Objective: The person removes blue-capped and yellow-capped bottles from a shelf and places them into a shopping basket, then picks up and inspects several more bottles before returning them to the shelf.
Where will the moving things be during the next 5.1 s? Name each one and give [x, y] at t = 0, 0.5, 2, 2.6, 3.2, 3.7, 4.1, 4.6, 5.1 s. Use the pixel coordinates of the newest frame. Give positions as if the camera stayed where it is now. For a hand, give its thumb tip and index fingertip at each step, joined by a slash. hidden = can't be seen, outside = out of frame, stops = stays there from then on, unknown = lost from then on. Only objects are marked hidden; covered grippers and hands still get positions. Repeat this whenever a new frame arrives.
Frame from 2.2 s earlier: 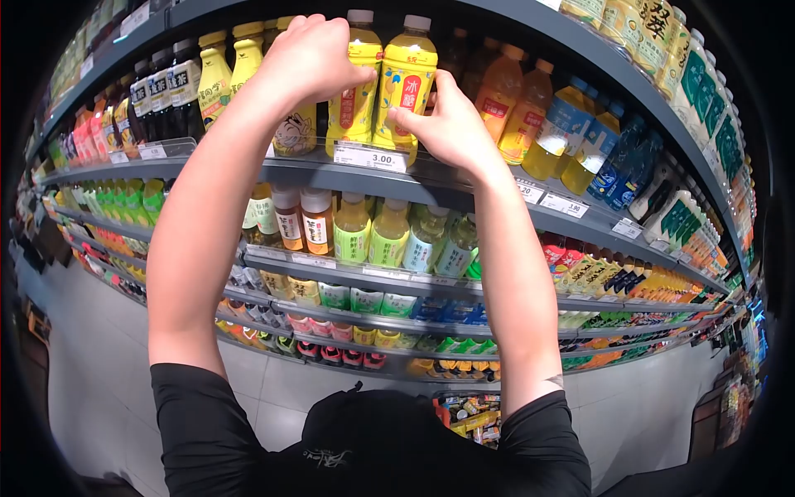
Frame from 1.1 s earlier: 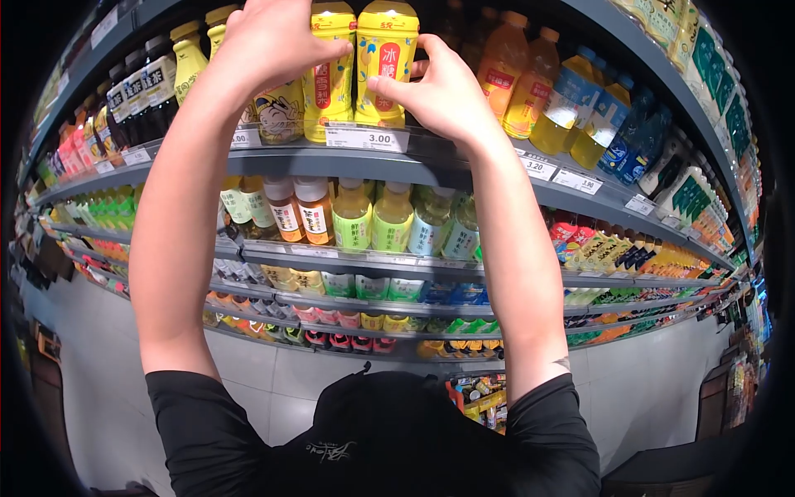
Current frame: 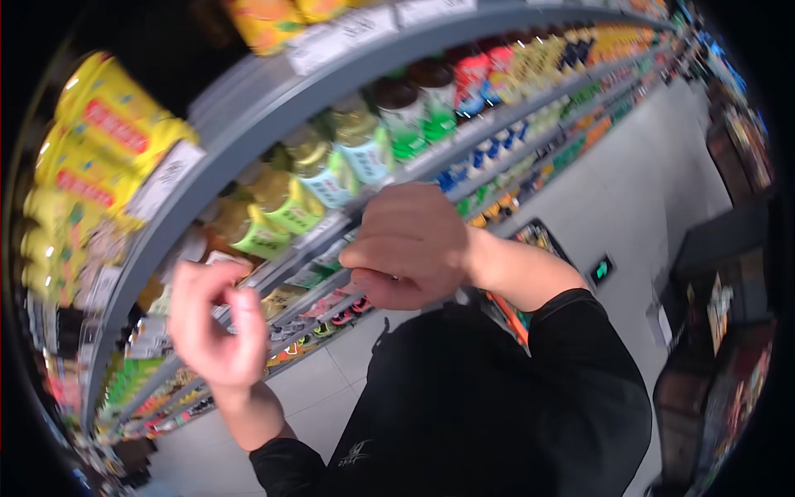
yellow pear drink bottle with white cap: hidden [545, 282] [532, 289] [544, 283] [556, 218] hidden [145, 55] [142, 62] [108, 64]
yellow pear drink bottle with white cap: hidden [548, 293] [503, 246] [444, 287] [461, 258] [298, 363] [283, 377] [295, 329] [283, 199]
left hand: [247, 284]/[239, 269] [504, 290]/[503, 286] [503, 269]/[492, 242] [456, 306]/[439, 295] [457, 308]/[473, 265] [342, 425]/[349, 349] [332, 426]/[327, 357] [345, 383]/[341, 307] [376, 281]/[288, 196]
right hand: [361, 261]/[353, 253] [515, 307]/[514, 319] [533, 287]/[520, 295] [545, 282]/[539, 287] [548, 242]/[530, 206] [171, 53]/outside [142, 94]/[165, 23] [138, 105]/[179, 26] [327, 266]/[272, 101]

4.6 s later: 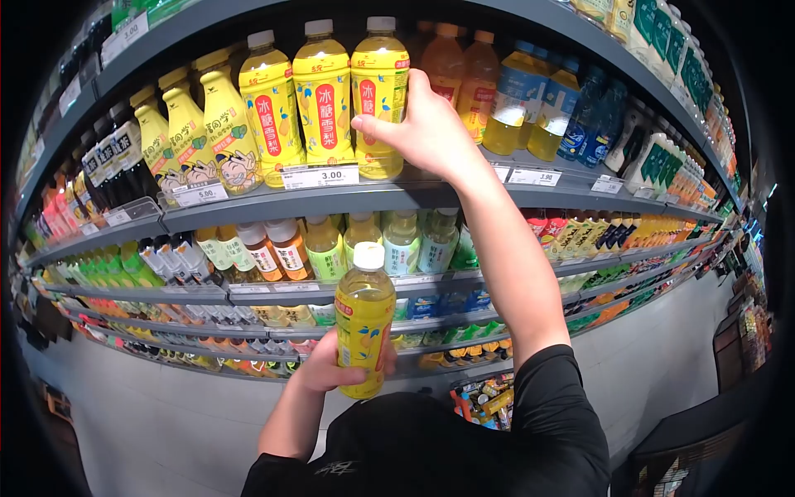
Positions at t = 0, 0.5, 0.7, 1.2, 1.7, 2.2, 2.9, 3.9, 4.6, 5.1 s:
yellow pear drink bottle with white cap: [379, 99] [389, 97] [389, 97] [380, 98] [372, 91] [355, 45] stops
yellow pear drink bottle with white cap: [364, 323] [434, 250] [450, 232] [356, 274] [319, 267] [343, 234] [450, 80] [388, 98] [380, 95] [381, 91]
left hand: [366, 380]/[386, 333] [428, 322]/[408, 247] [446, 303]/[427, 223] [392, 329]/[357, 258] [352, 314]/[330, 257] [378, 290]/[346, 231] [389, 203]/[352, 143] [376, 187]/[362, 140] [380, 184]/[373, 135] [406, 174]/[409, 133]
right hand: [359, 123]/[400, 92] [427, 292]/[447, 197] [447, 276]/[466, 176] [374, 131]/[398, 92] [368, 114]/[393, 101] [396, 174]/[401, 118] [431, 131]/[478, 49] [373, 103]/[414, 74] [381, 96]/[406, 78] outside/[381, 9]

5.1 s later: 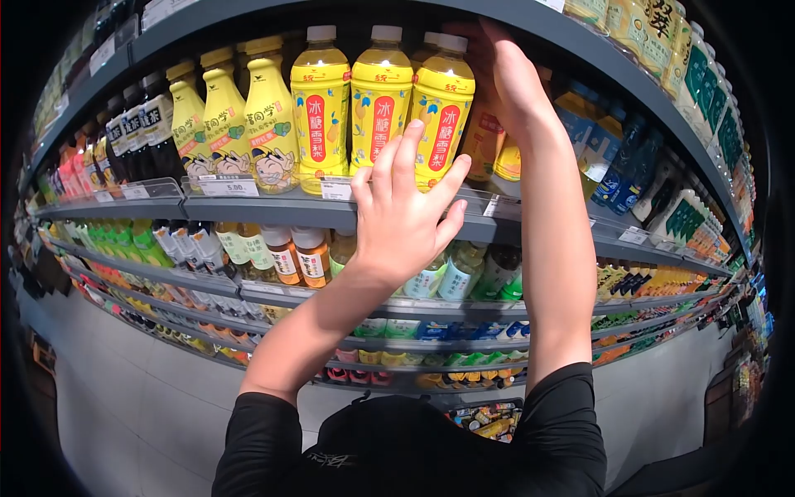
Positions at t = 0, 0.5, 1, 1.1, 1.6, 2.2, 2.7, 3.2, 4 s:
orange juice bottle with yellow cap: hidden hidden hidden hidden hidden hidden hidden [535, 433] [512, 428]
left hand: [453, 204]/[464, 163] [455, 199]/[460, 156] [458, 202]/[459, 162] [458, 202]/[459, 162] [453, 201]/[459, 163] [453, 205]/[457, 163] [476, 303]/[492, 280] [487, 436]/[492, 434] [470, 441]/[466, 440]
right hand: [479, 15]/[451, 26] [472, 9]/[418, 34] outside/[452, 15] [479, 0]/[457, 14] [472, 3]/[485, 5] [472, 16]/[493, 21] [583, 231]/[583, 222] [480, 469]/[477, 474] [487, 433]/[481, 442]

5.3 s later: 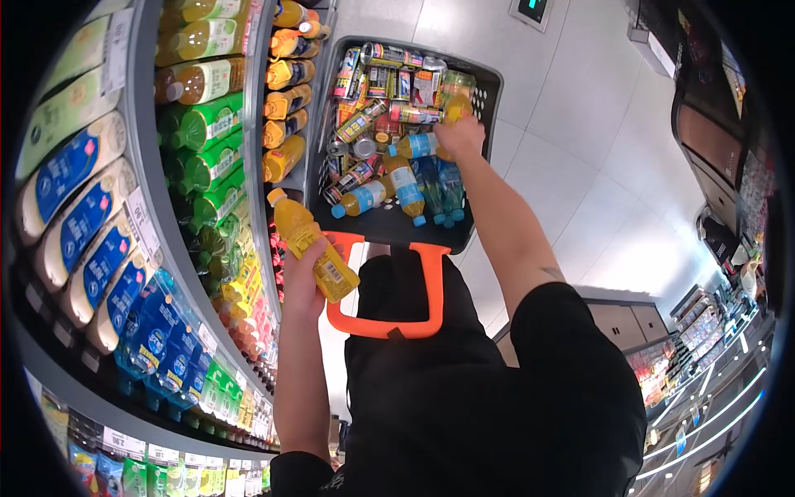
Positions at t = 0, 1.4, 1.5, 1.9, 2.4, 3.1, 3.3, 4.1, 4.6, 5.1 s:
orange juice bottle with yellow cap: [313, 245] outside outside outside outside outside outside hidden hidden hidden
left hand: [321, 241]/[316, 231] outside outside outside outside unknown

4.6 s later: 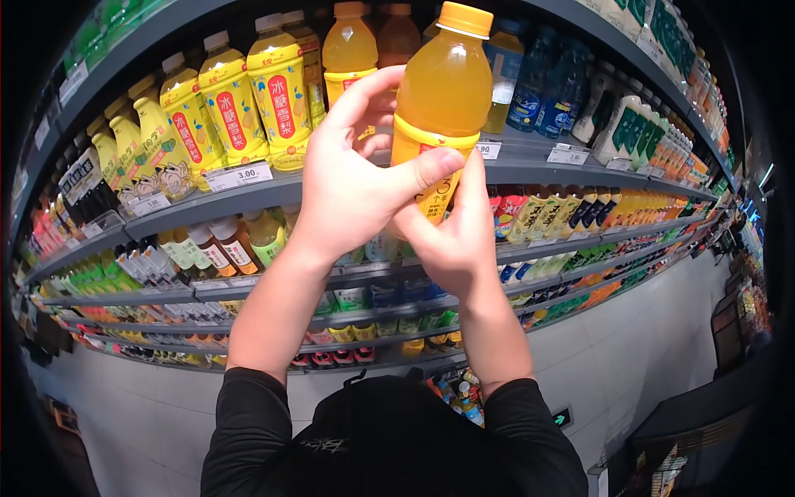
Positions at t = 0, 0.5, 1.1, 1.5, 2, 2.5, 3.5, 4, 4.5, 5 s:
orange juice bottle with yellow cap: [441, 118] [449, 62] [405, 75] [403, 76] [401, 77] [401, 77] [392, 76] stops
orange juice bottle with yellow cap: [350, 65] [350, 65] [350, 65] [351, 91] [352, 89] [352, 89] [342, 85] stops
left hand: [453, 158]/[410, 74] [323, 67]/[318, 36] [367, 49]/[343, 2] [370, 46]/[366, 9] [372, 61]/[365, 19] [371, 52]/[368, 21] [281, 50]/[271, 27] [335, 76]/[314, 33] [323, 69]/[311, 37] [332, 91]/[358, 26]
right hand: [390, 201]/[431, 132] [421, 106]/[447, 70] [392, 118]/[422, 77] [407, 55]/[435, 44] [388, 51]/[415, 29] [386, 50]/[413, 31] [382, 62]/[413, 35] [378, 72]/[413, 36] [375, 81]/[415, 33] [378, 88]/[412, 37]

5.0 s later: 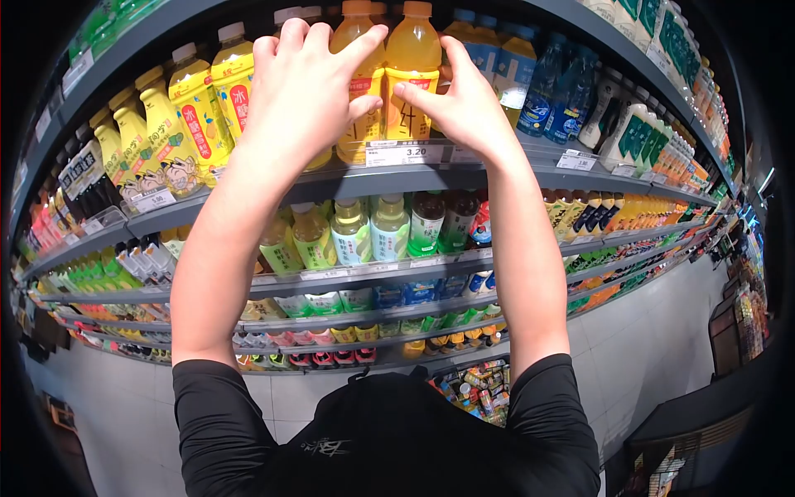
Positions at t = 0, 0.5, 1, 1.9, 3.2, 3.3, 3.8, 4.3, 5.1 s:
yellow pear drink bottle with white cap: hidden hidden hidden [282, 107] [296, 86] stops
orange juice bottle with yellow cap: [411, 76] [416, 76] [420, 75] [379, 65] [379, 65] [379, 65] [428, 70] [431, 72] hidden
orange juice bottle with yellow cap: [359, 84] [364, 84] [366, 84] [306, 92] [306, 92] [306, 92] [376, 68] [377, 72] [353, 92]
left hand: [352, 90]/[383, 25] [327, 85]/[389, 34] [338, 85]/[390, 29] [245, 73]/[245, 35] [235, 76]/[235, 35] [259, 100]/[256, 58] [368, 134]/[344, 125] [371, 135]/[350, 129] [312, 71]/[304, 25]
right hand: [399, 88]/[432, 39] [403, 87]/[429, 44] [411, 85]/[440, 48] [265, 71]/[275, 23] [322, 35]/[334, 11] [429, 47]/[438, 34] [414, 117]/[449, 95] [418, 120]/[449, 95] [347, 51]/[353, 27]

